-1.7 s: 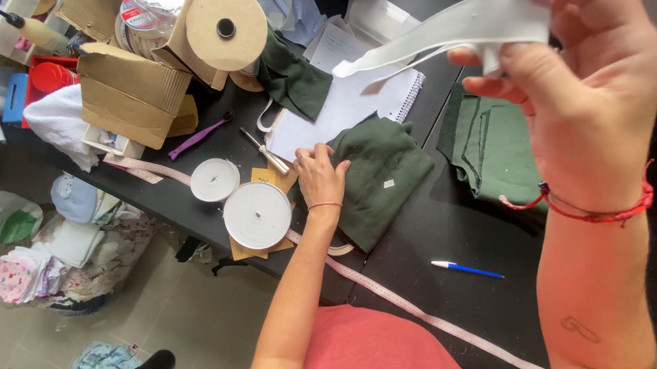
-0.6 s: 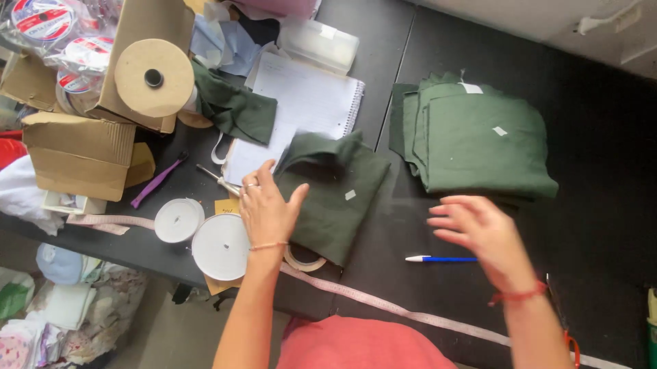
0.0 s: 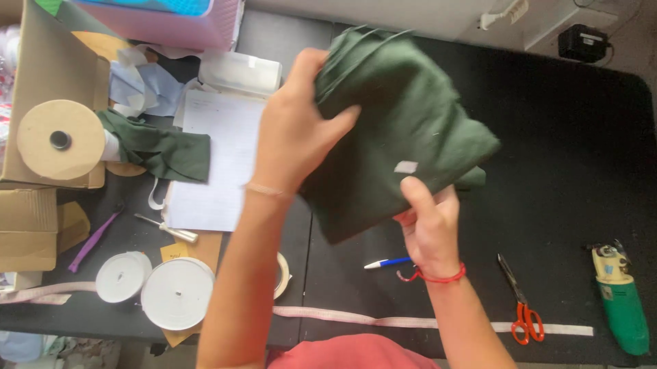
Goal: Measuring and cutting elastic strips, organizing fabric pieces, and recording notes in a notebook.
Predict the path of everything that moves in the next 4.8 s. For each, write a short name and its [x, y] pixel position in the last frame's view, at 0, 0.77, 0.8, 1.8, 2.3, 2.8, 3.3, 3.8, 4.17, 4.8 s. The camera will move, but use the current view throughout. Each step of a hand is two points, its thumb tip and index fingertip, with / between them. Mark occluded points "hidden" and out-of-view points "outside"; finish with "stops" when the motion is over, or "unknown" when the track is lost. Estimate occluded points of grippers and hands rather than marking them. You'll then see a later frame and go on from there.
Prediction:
folded green fabric with white label: [395, 133] [414, 140] stops
blue pen with white cap: [392, 262] [389, 253] [392, 247] [458, 277] [432, 268] [421, 245] [405, 256] stops
spiral notebook: [218, 159] [232, 162] [232, 164] [393, 282] [403, 272] stops
left hand: [351, 112]/[332, 71] [267, 210]/[277, 174] [264, 208]/[277, 173] [316, 284]/[326, 283] [352, 282]/[361, 260] [352, 280]/[364, 262] [350, 280]/[361, 262] stops
right hand: [407, 181]/[415, 163] [401, 266]/[406, 265] [396, 264]/[402, 262] [429, 276]/[441, 282] [448, 258]/[408, 251] [435, 234]/[404, 228] [366, 247]/[376, 260] stops

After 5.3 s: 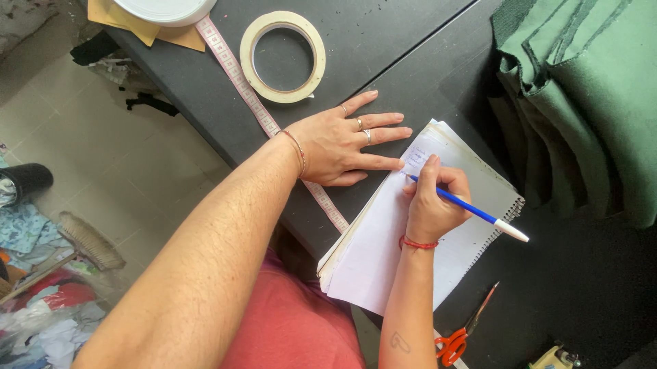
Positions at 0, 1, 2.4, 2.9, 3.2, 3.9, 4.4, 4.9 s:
blue pen with white cap: [468, 208] [471, 211] [474, 212] [492, 226] [486, 216] [485, 216] [492, 215] [460, 210]
right hand: [435, 157]/[423, 182] [439, 159]/[428, 181] [442, 160]/[430, 182] [464, 170]/[453, 189] [453, 165]/[443, 187] [453, 164]/[442, 186] [460, 169]/[449, 188] [422, 159]/[420, 180]

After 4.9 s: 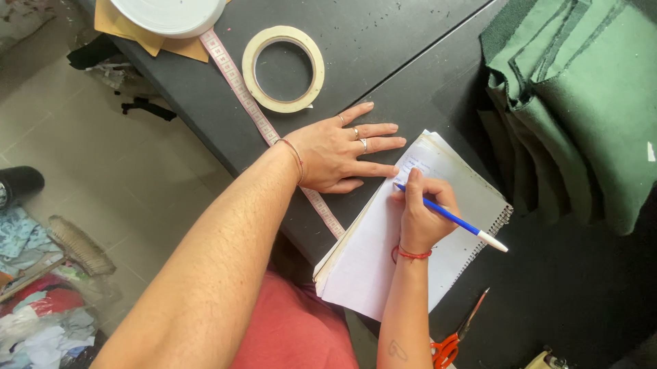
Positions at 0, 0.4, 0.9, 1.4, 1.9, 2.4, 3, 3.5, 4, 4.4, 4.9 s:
blue pen with white cap: [452, 217] [450, 216] [450, 216] [454, 218] [457, 220] [459, 221] [462, 222] [462, 223] [465, 225] [466, 225] [482, 234]
right hand: [416, 169]/[414, 188] [415, 168]/[411, 185] [415, 168]/[411, 188] [420, 168]/[415, 190] [426, 169]/[418, 192] [433, 173]/[423, 191] [430, 172]/[423, 192] [428, 172]/[421, 195] [437, 175]/[426, 196] [439, 176]/[427, 197] [455, 184]/[445, 202]

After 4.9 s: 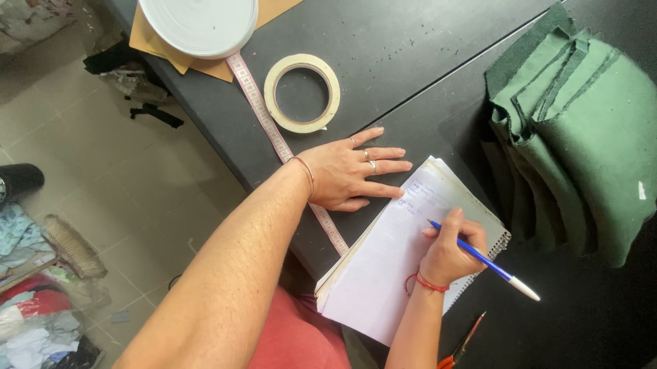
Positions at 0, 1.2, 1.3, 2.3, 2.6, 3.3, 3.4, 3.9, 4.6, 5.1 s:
blue pen with white cap: [483, 259] [475, 252] [477, 254] [479, 253] [479, 253] [498, 263] [497, 275] [454, 247] stops
right hand: [459, 209]/[448, 226] [445, 203]/[437, 222] [448, 204]/[439, 224] [453, 204]/[441, 223] [453, 204]/[442, 221] [489, 221]/[477, 236] [498, 225]/[491, 236] [421, 189]/[413, 209] stops

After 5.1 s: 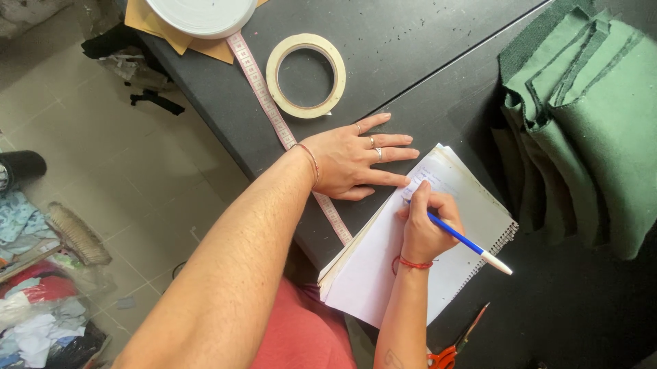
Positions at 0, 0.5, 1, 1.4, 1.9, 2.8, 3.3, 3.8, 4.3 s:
blue pen with white cap: [458, 236] [459, 238] [464, 242] [463, 242] [465, 243] [469, 247] [468, 246] [498, 267] [477, 252]
right hand: [426, 181]/[415, 202] [430, 182]/[417, 203] [429, 185]/[421, 205] [430, 186]/[421, 207] [432, 188]/[423, 208] [442, 190]/[430, 209] [444, 191]/[432, 210] [473, 209]/[458, 225] [444, 195]/[435, 213]

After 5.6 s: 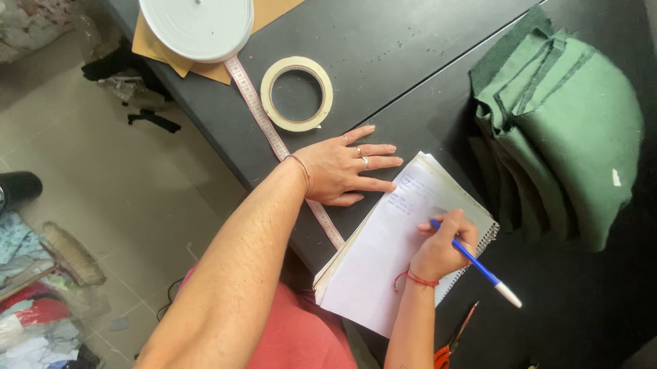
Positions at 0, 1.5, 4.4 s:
left hand: [361, 195]/[395, 189] [108, 233]/[135, 224] outside
right hand: [459, 211]/[443, 223] [330, 159]/[333, 140] unknown

